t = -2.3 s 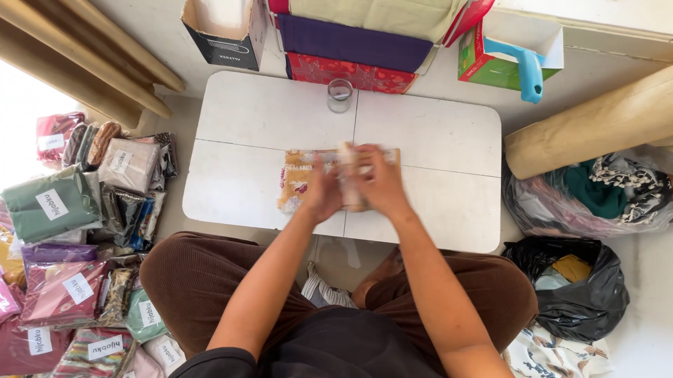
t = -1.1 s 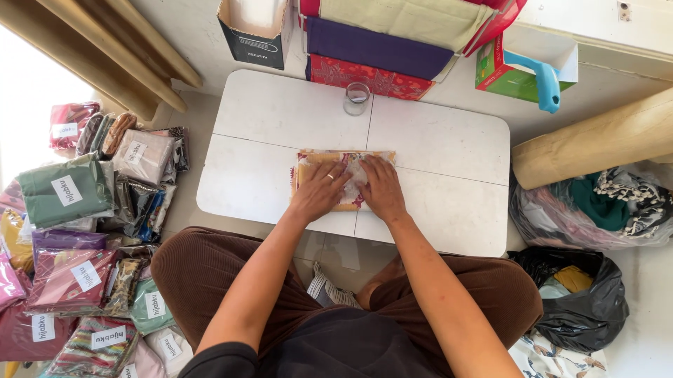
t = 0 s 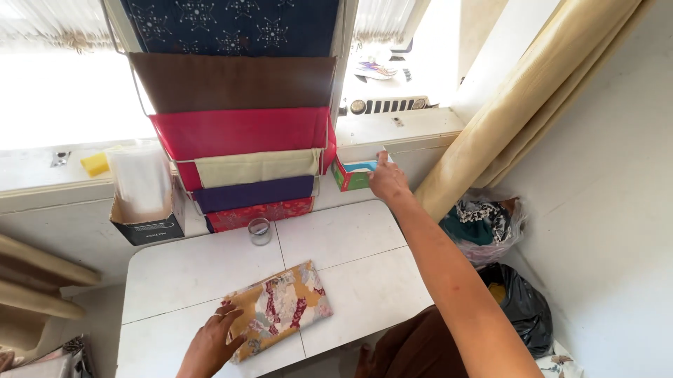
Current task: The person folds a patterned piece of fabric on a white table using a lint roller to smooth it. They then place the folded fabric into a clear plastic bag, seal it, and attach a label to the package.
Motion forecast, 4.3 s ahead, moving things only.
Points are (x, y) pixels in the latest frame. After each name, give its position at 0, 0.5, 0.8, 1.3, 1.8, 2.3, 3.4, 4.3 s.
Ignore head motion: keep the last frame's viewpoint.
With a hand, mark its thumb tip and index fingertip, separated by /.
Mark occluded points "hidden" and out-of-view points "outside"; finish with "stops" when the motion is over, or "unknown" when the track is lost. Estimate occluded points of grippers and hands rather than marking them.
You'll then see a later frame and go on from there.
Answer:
blue-handled lint roller: (363, 167) (296, 289) (328, 299) (240, 342) (269, 297) (330, 279) (256, 303) (363, 166)
left hand: (246, 338)/(242, 313) (248, 342)/(241, 314) (246, 347)/(239, 316) (217, 335)/(230, 310) (246, 342)/(236, 313) (242, 356)/(236, 318) (213, 331)/(210, 305) (236, 329)/(225, 304)
right hand: (371, 173)/(379, 158) (312, 290)/(305, 281) (346, 294)/(335, 293) (259, 341)/(243, 339) (289, 296)/(275, 292) (345, 275)/(336, 273) (275, 300)/(261, 295) (374, 179)/(374, 156)

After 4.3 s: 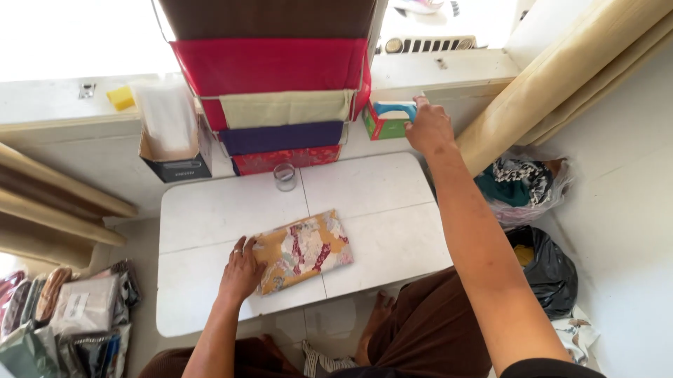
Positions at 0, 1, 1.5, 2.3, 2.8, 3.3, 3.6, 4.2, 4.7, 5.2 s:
yellow floral patterned fabric: (300, 251) (303, 236) (301, 252) stops
blue-handled lint roller: (402, 109) (409, 120) (409, 120) (335, 184) (356, 238) (294, 273) (278, 275) (265, 254) (322, 238) (356, 247)
left hand: (264, 265)/(253, 241) (261, 252)/(265, 237) (266, 271)/(264, 264) (284, 276)/(274, 241) (279, 289)/(273, 247) (255, 249)/(254, 232) (246, 260)/(256, 247) (243, 256)/(249, 238) (254, 264)/(260, 246) (272, 279)/(261, 241)
right hand: (411, 125)/(415, 98) (345, 230)/(342, 222) (347, 236)/(344, 227) (354, 203)/(354, 194) (377, 241)/(364, 239) (308, 273)/(293, 270) (293, 277)/(278, 274) (274, 252)/(263, 249) (333, 236)/(322, 231) (366, 264)/(357, 249)

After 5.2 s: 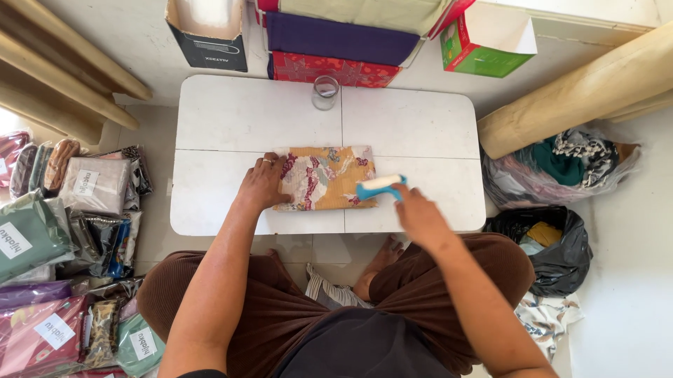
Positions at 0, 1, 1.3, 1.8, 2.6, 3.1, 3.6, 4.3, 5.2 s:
blue-handled lint roller: (383, 188) (376, 197) (306, 193) (353, 165) (397, 105) (510, 54) stops
left hand: (290, 201)/(283, 160) (283, 199)/(282, 165) (276, 177)/(276, 154) (269, 176)/(270, 151) (293, 173)/(283, 135) (319, 195)/(313, 160) (320, 201)/(307, 169) (345, 175)/(330, 145) (305, 175)/(302, 170)
right hand: (394, 208)/(388, 191) (399, 205)/(384, 190) (327, 200)/(312, 185) (364, 171)/(360, 158) (411, 132)/(418, 116) (508, 41)/(543, 32) (357, 185)/(367, 179) (369, 176)/(369, 177) (337, 172)/(337, 164)

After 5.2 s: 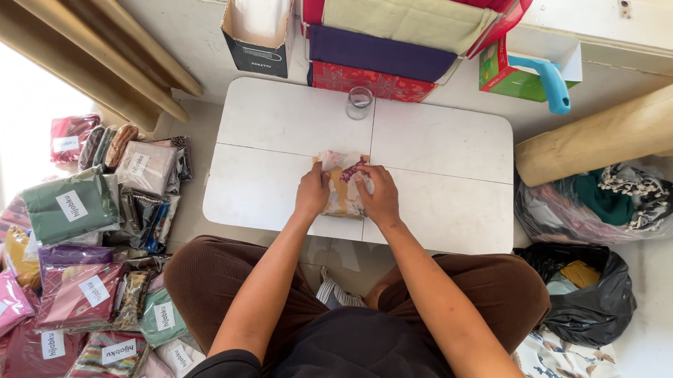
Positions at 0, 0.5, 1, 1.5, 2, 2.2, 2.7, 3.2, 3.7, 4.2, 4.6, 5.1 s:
clear plastic bag: hidden hidden hidden hidden hidden hidden outside (354, 172) (358, 138) (338, 132) (304, 136) (256, 168)
left hand: (327, 176)/(326, 171) (343, 193)/(329, 163) (319, 140)/(309, 125) outside/(274, 0) (270, 3)/outside outside outside (327, 150)/(348, 165) (338, 139)/(343, 128) (334, 141)/(327, 138) (332, 158)/(336, 161) (301, 174)/(298, 167)
right hand: (357, 175)/(357, 168) (326, 192)/(327, 162) (342, 201)/(339, 168) (368, 218)/(364, 190) (358, 197)/(355, 169) (357, 195)/(354, 164) (366, 173)/(363, 146) (357, 185)/(360, 116) (372, 143)/(372, 137) (380, 146)/(405, 98) (396, 126)/(348, 135) (349, 189)/(362, 185)

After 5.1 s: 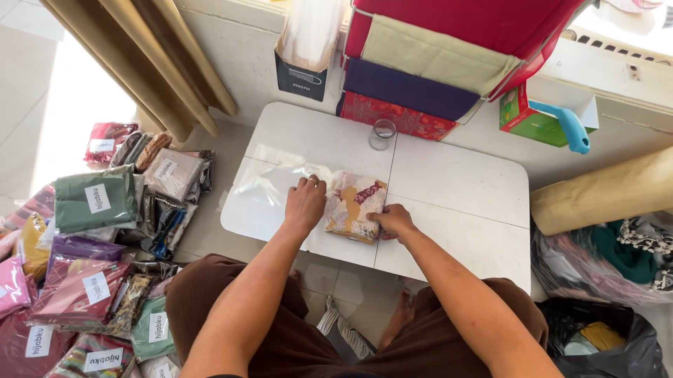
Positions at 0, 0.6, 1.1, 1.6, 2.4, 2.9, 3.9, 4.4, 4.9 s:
yellow floral patterned fabric: (355, 207) (401, 198) (402, 220) (387, 194) (376, 214) (396, 187) (385, 235) (384, 241) (398, 210)
clear plastic bag: (282, 184) (308, 180) (308, 180) (308, 180) (308, 180) (308, 180) (315, 193) (321, 193) (331, 189)
left hand: (321, 197)/(320, 191) (370, 207)/(343, 166) (390, 223)/(392, 203) (368, 183)/(369, 174) (366, 209)/(376, 197) (376, 178)/(359, 154) (345, 219)/(347, 209) (343, 204)/(344, 202) (350, 201)/(351, 199)
right hand: (367, 217)/(379, 215) (404, 198)/(411, 186) (418, 207)/(414, 189) (409, 195)/(404, 178) (368, 254)/(367, 181) (388, 187)/(396, 170) (396, 239)/(373, 224) (392, 246)/(372, 229) (393, 221)/(383, 196)

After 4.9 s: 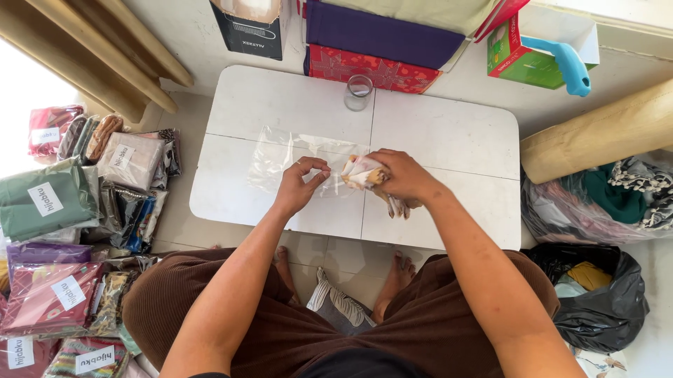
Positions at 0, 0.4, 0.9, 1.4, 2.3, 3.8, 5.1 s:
yellow floral patterned fabric: (379, 181) (371, 180) (355, 168) (365, 181) (339, 165) (336, 182) (349, 174)
clear plastic bag: (305, 163) (312, 156) (285, 128) (298, 157) (269, 138) (317, 169) (345, 166)
left hand: (327, 174)/(329, 171) (345, 174)/(345, 172) (295, 153)/(292, 143) (342, 173)/(352, 158) (269, 149)/(332, 139) (327, 144)/(352, 156) (317, 146)/(329, 152)
right hand: (375, 191)/(362, 165) (372, 184)/(358, 165) (357, 165)/(352, 148) (357, 178)/(357, 149) (328, 199)/(338, 181) (334, 206)/(318, 171) (378, 159)/(368, 151)

